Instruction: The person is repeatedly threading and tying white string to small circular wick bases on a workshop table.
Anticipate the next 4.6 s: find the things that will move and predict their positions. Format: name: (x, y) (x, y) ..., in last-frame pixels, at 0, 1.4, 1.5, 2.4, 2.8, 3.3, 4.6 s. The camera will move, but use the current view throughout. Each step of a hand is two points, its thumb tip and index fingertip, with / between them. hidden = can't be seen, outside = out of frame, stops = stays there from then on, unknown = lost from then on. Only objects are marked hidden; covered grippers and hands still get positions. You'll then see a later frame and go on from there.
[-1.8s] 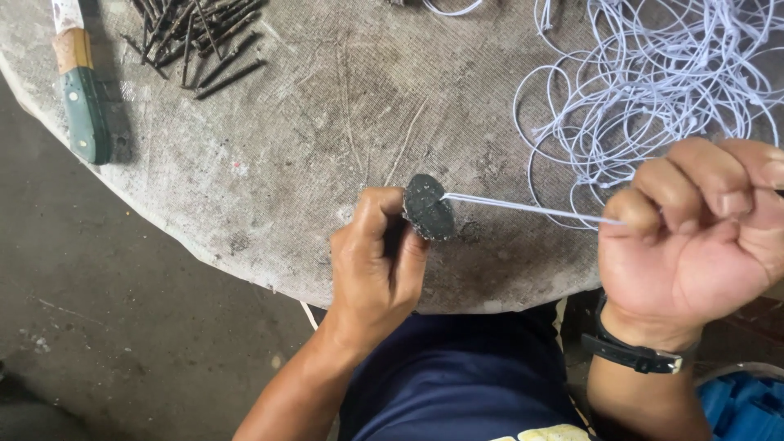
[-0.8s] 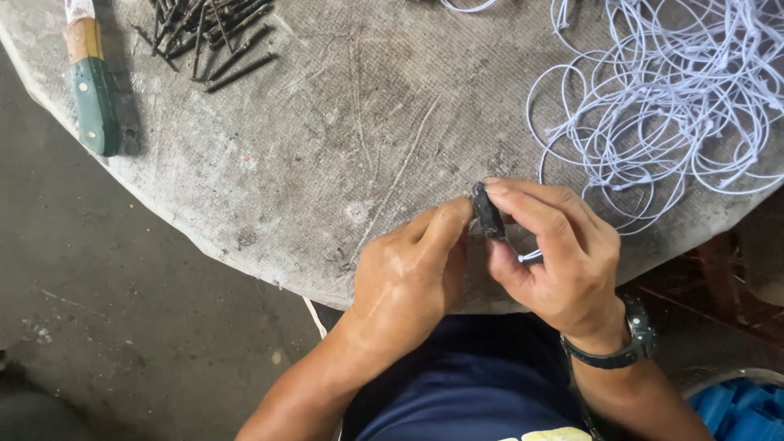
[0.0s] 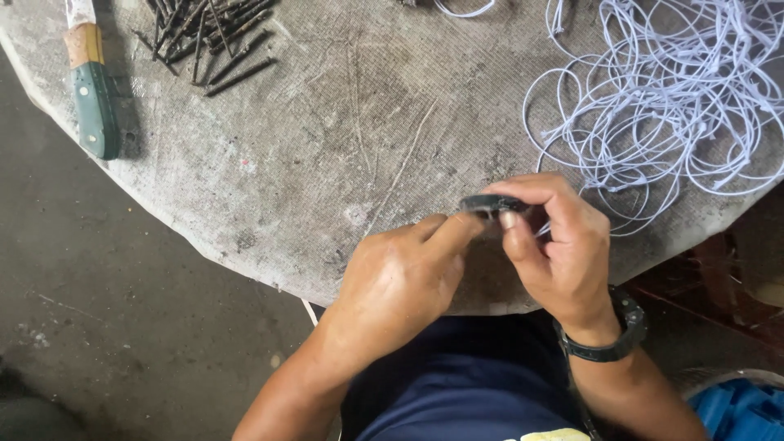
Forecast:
dark round disc with rough hollow: (494, 203) (491, 207) (498, 203) (511, 183) (504, 178) (510, 177) (502, 185)
knotted white string loop: (543, 229) (503, 223) (509, 223) (523, 211) (520, 215) (526, 213) (515, 218)
thin dark stick: hidden hidden (267, 102) (470, 208) (483, 206) (483, 200) (507, 194)
left hand: (455, 251)/(472, 235) (213, 99)/(213, 102) (264, 141)/(268, 152) (444, 212)/(436, 204) (457, 212)/(447, 207) (445, 207)/(438, 207) (470, 209)/(460, 200)
right hand: (511, 210)/(501, 191) (511, 205)/(505, 178) (521, 201)/(512, 173) (538, 183)/(513, 151) (533, 189)/(510, 149) (546, 181)/(516, 139) (526, 204)/(507, 151)

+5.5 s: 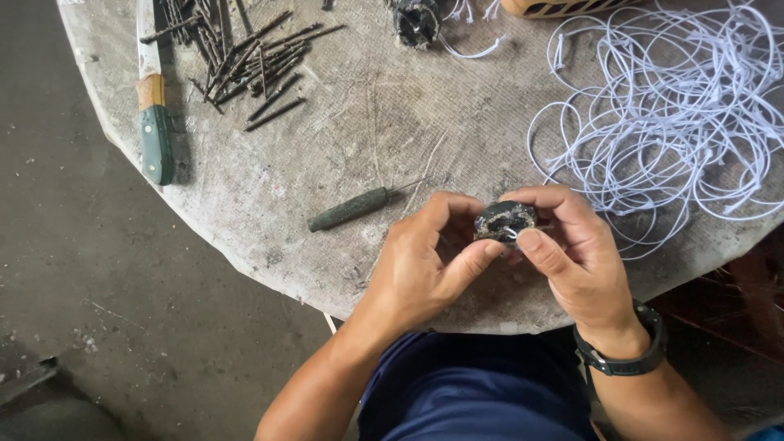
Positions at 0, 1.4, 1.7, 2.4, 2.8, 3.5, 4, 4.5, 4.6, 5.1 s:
dark round disc with rough hollow: (506, 222) (368, 208) (351, 218) (407, 76) (433, 8) hidden hidden hidden hidden hidden
dark round disc with fibrous face: hidden hidden hidden hidden hidden hidden hidden hidden (569, 204) (527, 216)
awl with dark green handle: (352, 208) (352, 208) (352, 208) (352, 208) (352, 208) (352, 208) (362, 228) hidden hidden hidden
knotted white string loop: (512, 235) (460, 242) (456, 239) (377, 71) outside hidden hidden hidden hidden hidden
thin dark stick: (500, 229) (368, 211) (353, 218) hidden hidden hidden hidden hidden hidden hidden
left hand: (497, 247)/(480, 214) (348, 215)/(370, 223) (335, 223)/(356, 240) outside (437, 22)/outside (395, 216)/(373, 205) (391, 217)/(363, 212) (398, 227)/(366, 218) (399, 225)/(372, 220) (463, 265)/(464, 247)
right hand: (522, 233)/(510, 202) (520, 276)/(522, 271) (520, 256)/(540, 257) (491, 316)/(499, 261) (504, 311)/(503, 260) unknown

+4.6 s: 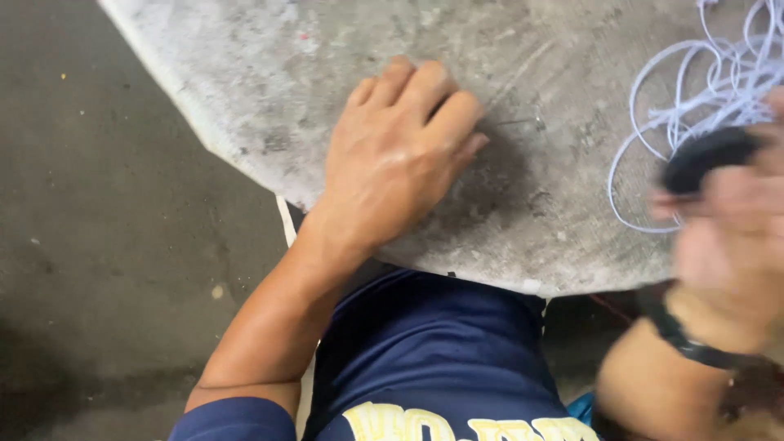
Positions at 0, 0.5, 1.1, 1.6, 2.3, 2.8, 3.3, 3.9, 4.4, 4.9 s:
dark round disc with fibrous face: (710, 159) (656, 162) (667, 170) (630, 179) (611, 139) (612, 140) (620, 153) (622, 236) (616, 222) (562, 170)
knotted white string loop: hidden hidden hidden hidden hidden hidden hidden (678, 252) (654, 226) (695, 179)
left hand: (478, 137)/(457, 119) (558, 204)/(577, 182) (555, 209)/(609, 192) (572, 214)/(622, 185) (560, 178)/(582, 162) (562, 178)/(578, 157) (582, 184)/(594, 162) (558, 239)/(607, 224) (580, 228)/(598, 216) (554, 197)/(558, 189)
right hand: (684, 156)/(721, 104) (669, 202)/(668, 147) (689, 197)/(663, 196) (627, 210)/(646, 199) outside/(772, 148) (747, 84)/(752, 78) unknown

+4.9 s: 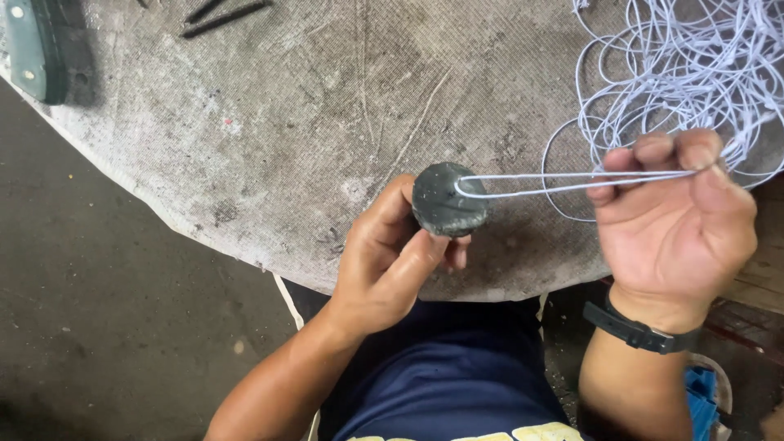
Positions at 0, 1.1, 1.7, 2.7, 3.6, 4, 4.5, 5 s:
dark round disc with fibrous face: (450, 200) (519, 204) (548, 184) (597, 182) (492, 205) (508, 173) (504, 172) (496, 178)
awl with dark green handle: hidden hidden (505, 204) hidden (343, 169) stops
knotted white string loop: (576, 183) (564, 233) (582, 219) (573, 203) (481, 225) (502, 209) (496, 225) (494, 222)
thin dark stick: hidden hidden hidden hidden hidden (458, 162) (499, 179) (508, 178)
left hand: (445, 226)/(454, 216) (506, 219)/(514, 214) (515, 221)/(512, 206) (479, 213)/(497, 178) unknown
right hand: (698, 171)/(692, 169) (523, 235)/(549, 188) (554, 200)/(579, 183) (605, 199)/(632, 198) (505, 217)/(520, 211) (524, 191)/(526, 150) (513, 201)/(521, 141) (516, 195)/(511, 151)

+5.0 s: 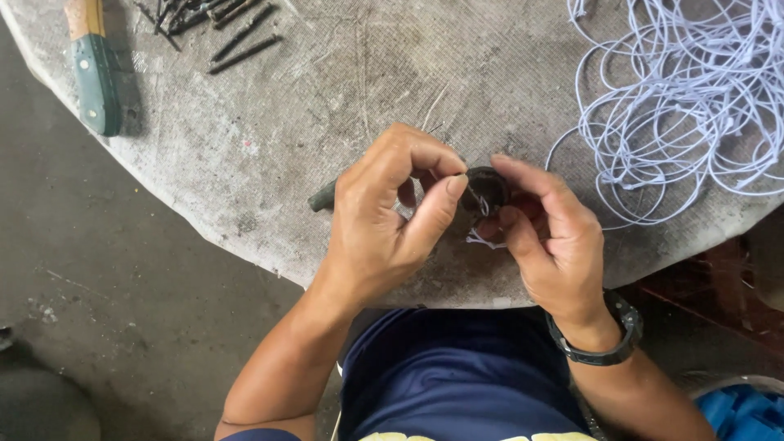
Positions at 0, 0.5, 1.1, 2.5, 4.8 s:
dark round disc with fibrous face: (485, 191) (485, 195) (484, 207) (418, 223) outside
awl with dark green handle: (326, 196) (326, 196) (326, 196) (326, 196) (356, 182)
knotted white string loop: (484, 234) (485, 238) (488, 237) (469, 265) hidden
thin dark stick: (474, 195) (476, 192) (484, 213) (418, 231) hidden
left hand: (458, 175)/(452, 182) (470, 187)/(466, 181) (478, 204)/(466, 187) (396, 201)/(409, 204) (373, 180)/(362, 161)
right hand: (506, 207)/(499, 164) (508, 211)/(496, 166) (493, 226)/(497, 185) (484, 281)/(472, 245) unknown

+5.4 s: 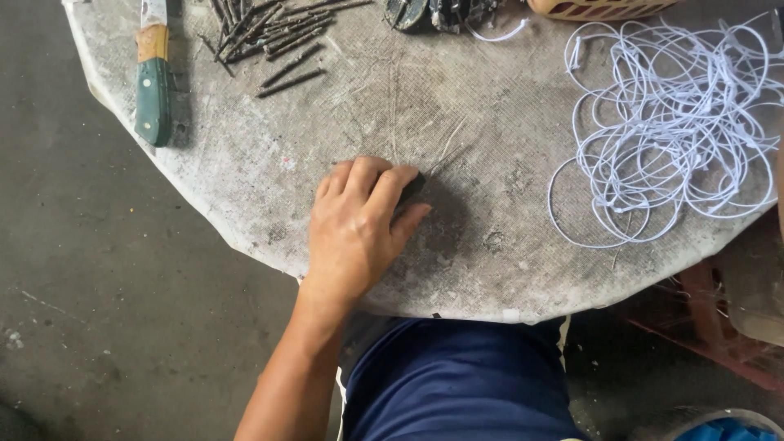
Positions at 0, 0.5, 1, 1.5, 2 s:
awl with dark green handle: (409, 191) (416, 211) (512, 213) (519, 210) (517, 229)
left hand: (427, 202)/(408, 174) (431, 208)/(424, 193) (494, 230)/(523, 203) (500, 232)/(528, 201) (508, 247)/(539, 203)

